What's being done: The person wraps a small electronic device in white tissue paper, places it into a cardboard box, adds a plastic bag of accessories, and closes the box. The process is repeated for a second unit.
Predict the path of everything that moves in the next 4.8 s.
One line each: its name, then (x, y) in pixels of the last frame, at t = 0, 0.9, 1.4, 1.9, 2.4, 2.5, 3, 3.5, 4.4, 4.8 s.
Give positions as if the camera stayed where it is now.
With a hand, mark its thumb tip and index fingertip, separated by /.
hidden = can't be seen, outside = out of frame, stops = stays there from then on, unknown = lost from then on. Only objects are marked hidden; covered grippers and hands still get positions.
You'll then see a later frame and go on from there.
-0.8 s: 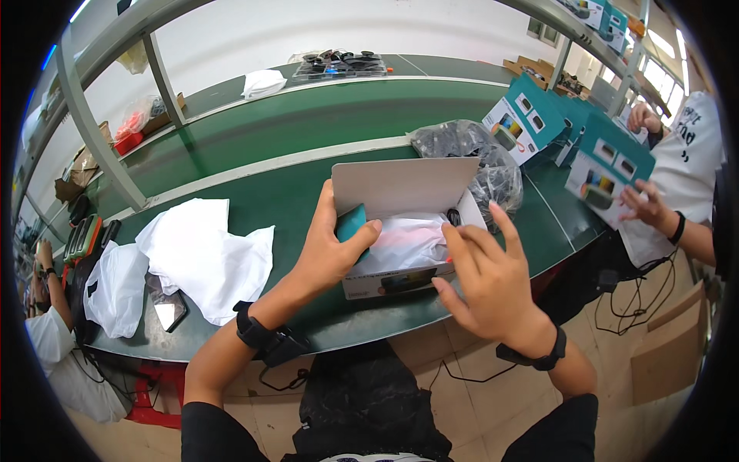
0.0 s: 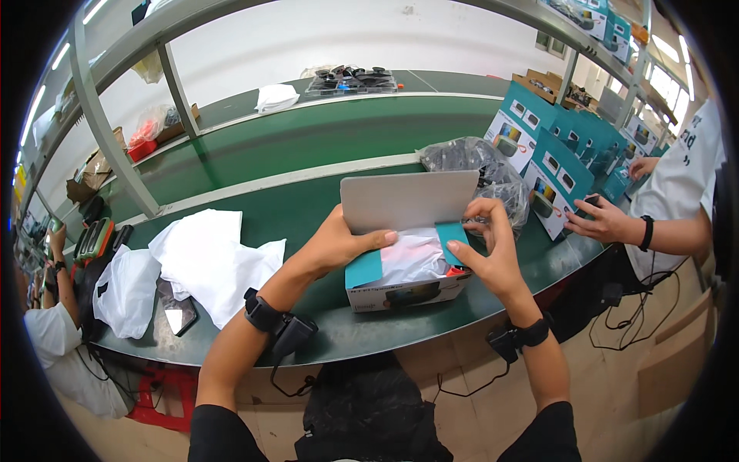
left hand: (398, 232)/(394, 215) (387, 293)/(411, 257) (388, 273)/(413, 247) (384, 261)/(426, 255) (392, 297)/(421, 262) (391, 293)/(419, 259) (388, 288)/(422, 267) (386, 288)/(422, 269) (388, 298)/(417, 276) (392, 296)/(419, 273)
right hand: (452, 246)/(465, 198) (447, 279)/(439, 239) (454, 255)/(441, 226) (453, 265)/(439, 240) (450, 287)/(438, 245) (451, 281)/(440, 238) (450, 278)/(432, 245) (457, 276)/(434, 248) (455, 292)/(453, 258) (435, 282)/(432, 242)

